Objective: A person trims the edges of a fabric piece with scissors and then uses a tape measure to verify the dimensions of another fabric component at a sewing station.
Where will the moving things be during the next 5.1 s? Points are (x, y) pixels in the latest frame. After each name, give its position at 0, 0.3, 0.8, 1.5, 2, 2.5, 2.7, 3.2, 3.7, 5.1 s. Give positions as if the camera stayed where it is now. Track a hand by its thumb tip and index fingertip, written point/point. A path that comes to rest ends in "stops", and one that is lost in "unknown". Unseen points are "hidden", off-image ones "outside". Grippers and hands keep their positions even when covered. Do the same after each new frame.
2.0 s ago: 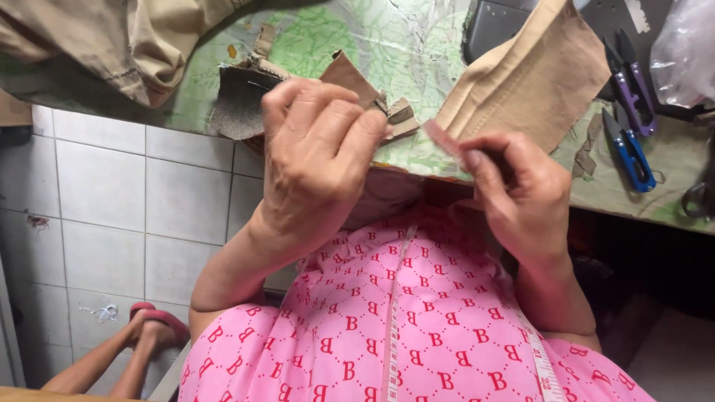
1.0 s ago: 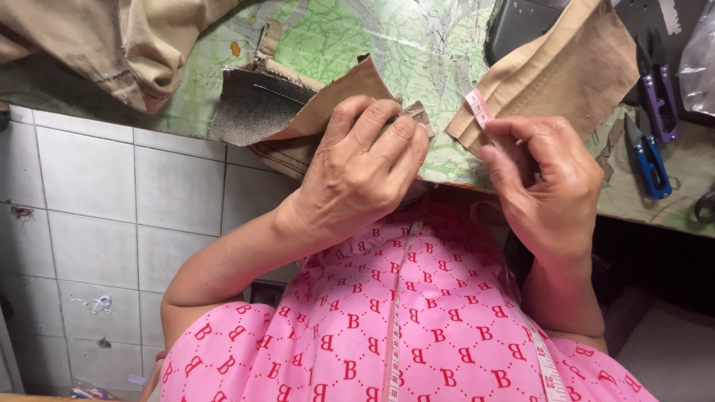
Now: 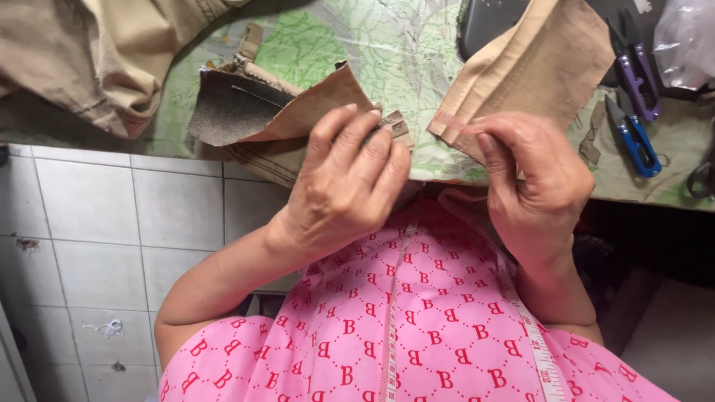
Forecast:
pink tape measure: (454, 125) (429, 126) (397, 132) (405, 147) (409, 149) (407, 149) (407, 150) (407, 151) (406, 149) (532, 246)
rectangular tan fabric piece: (532, 73) (532, 73) (532, 73) (532, 73) (532, 73) (532, 73) (532, 73) (532, 73) (532, 73) (560, 75)
khaki pocket piece with gray lining: (290, 117) (293, 127) (289, 124) (292, 122) (293, 122) (292, 118) (291, 117) (289, 118) (288, 114) (294, 85)
left hand: (397, 144)/(396, 147) (390, 173)/(396, 150) (385, 168)/(393, 151) (388, 164)/(396, 139) (387, 164)/(391, 144) (386, 160)/(396, 134) (383, 159)/(396, 136) (383, 157)/(395, 138) (385, 152)/(388, 141) (508, 158)/(520, 100)
right hand: (481, 129)/(478, 127) (446, 141)/(454, 133) (413, 143)/(426, 144) (424, 188)/(419, 172) (421, 190)/(422, 176) (423, 189)/(423, 176) (423, 188)/(423, 175) (423, 189)/(423, 176) (421, 190)/(422, 175) (566, 230)/(556, 228)

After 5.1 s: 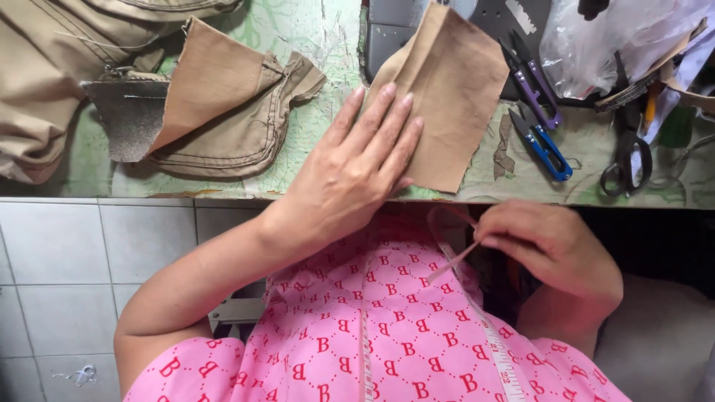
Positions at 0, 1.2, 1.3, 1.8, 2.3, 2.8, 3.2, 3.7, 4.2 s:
pink tape measure: (458, 257) (409, 159) (409, 156) (404, 122) (385, 186) (379, 186) (380, 189) stops
rectangular tan fabric piece: (445, 98) (417, 139) (418, 139) (415, 127) (415, 119) stops
left hand: (416, 176)/(419, 122) (396, 125)/(368, 93) (387, 110)/(371, 104) (395, 215)/(384, 186) (387, 234)/(375, 190) (382, 236)/(375, 197) (378, 232)/(375, 198) (377, 234)/(375, 198) (370, 236)/(375, 197)
right hand: (486, 239)/(478, 237) (453, 147)/(449, 155) (453, 144)/(449, 153) (456, 115)/(451, 124) (431, 177)/(429, 171) (427, 184)/(422, 183) stops

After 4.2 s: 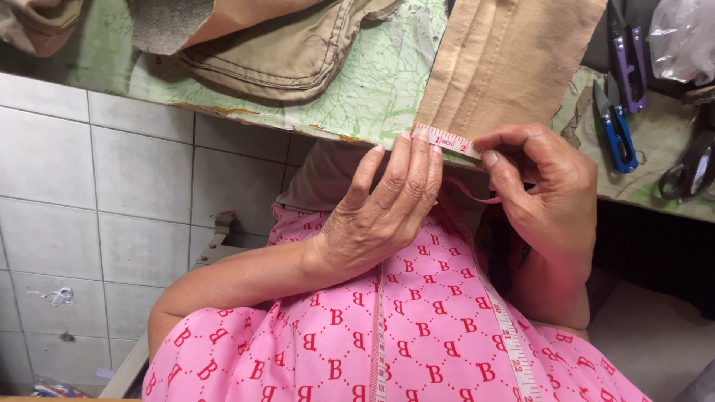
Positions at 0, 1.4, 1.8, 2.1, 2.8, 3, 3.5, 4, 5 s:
pink tape measure: (449, 141) (504, 257) (502, 303) (502, 303) (502, 303) (502, 303) (502, 303) (471, 289) (519, 211)
left hand: (425, 189)/(437, 147) (466, 98)/(491, 48) (473, 127)/outside (480, 146)/outside (489, 153)/(505, 30) (482, 151)/(500, 35) (430, 229)/(440, 208) (444, 252)/(442, 227) (460, 176)/(472, 163)
right hand: (491, 149)/(481, 146) (499, 215)/(484, 203) (478, 164)/(489, 114) (481, 167)/(493, 119) (534, 225)/(525, 211) (680, 190)/(683, 176) (611, 220)/(616, 212) (455, 242)/(445, 226) (507, 181)/(512, 176)

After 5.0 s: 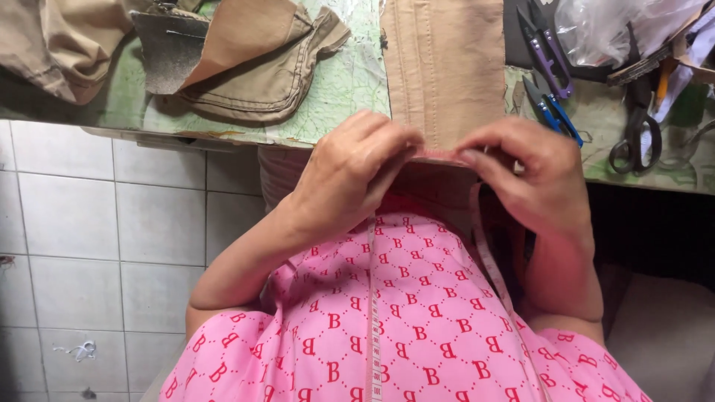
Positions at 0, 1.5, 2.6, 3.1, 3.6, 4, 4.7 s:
pink tape measure: (442, 155) (404, 125) (424, 115) (451, 115) (437, 114) (414, 111) (394, 112)
orange tailor's chalk: hidden hidden hidden hidden hidden (441, 122) (425, 123)
left hand: (409, 149)/(416, 136) (404, 183)/(419, 153) (416, 173)/(427, 139) (411, 171)/(424, 140) (411, 169)/(423, 139) (413, 166)/(423, 134) (410, 166)/(422, 132)
right hand: (457, 154)/(460, 149) (445, 127)/(444, 128) (444, 126)/(448, 121) outside unknown

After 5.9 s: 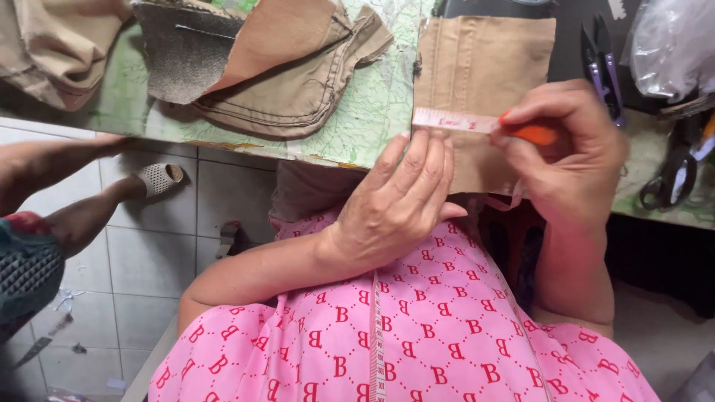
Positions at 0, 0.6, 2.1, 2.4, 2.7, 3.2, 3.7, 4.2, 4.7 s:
pink tape measure: (460, 122) (452, 127) (441, 127) (439, 127) (440, 126) (475, 134) (486, 123) (523, 176) (553, 123)
rectangular tan fabric piece: (483, 95) (483, 95) (483, 95) (483, 95) (483, 95) (482, 96) (463, 144) (478, 104) (463, 65)
orange tailor's chalk: (530, 132) (507, 137) (470, 109) (467, 108) (476, 117) (490, 130) (528, 119) (577, 79) (629, 36)
left hand: (476, 206)/(451, 145) (466, 206)/(446, 149) (471, 195)/(455, 136) (470, 194)/(454, 135) (456, 187)/(454, 135) (503, 212)/(459, 117) (472, 238)/(434, 142) (472, 172)/(446, 68) (440, 198)/(455, 159)
right hand: (498, 124)/(518, 118) (488, 122)/(496, 124) (476, 112)/(477, 109) (472, 112)/(469, 110) (471, 105)/(466, 106) (481, 137)/(487, 134) (517, 125)/(523, 113) (570, 46)/(551, 35) (614, 66)/(592, 21)

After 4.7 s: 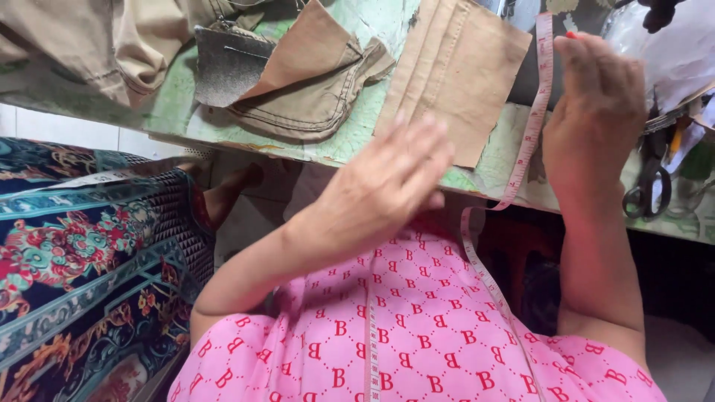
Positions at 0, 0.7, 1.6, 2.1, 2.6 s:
pink tape measure: (534, 128) (494, 226) (484, 263) stops
orange tailor's chalk: (571, 36) (544, 121) stops
left hand: (438, 182)/(449, 148) (342, 225)/(318, 220) outside unknown
right hand: (580, 82)/(557, 46) (512, 155)/(514, 132) unknown

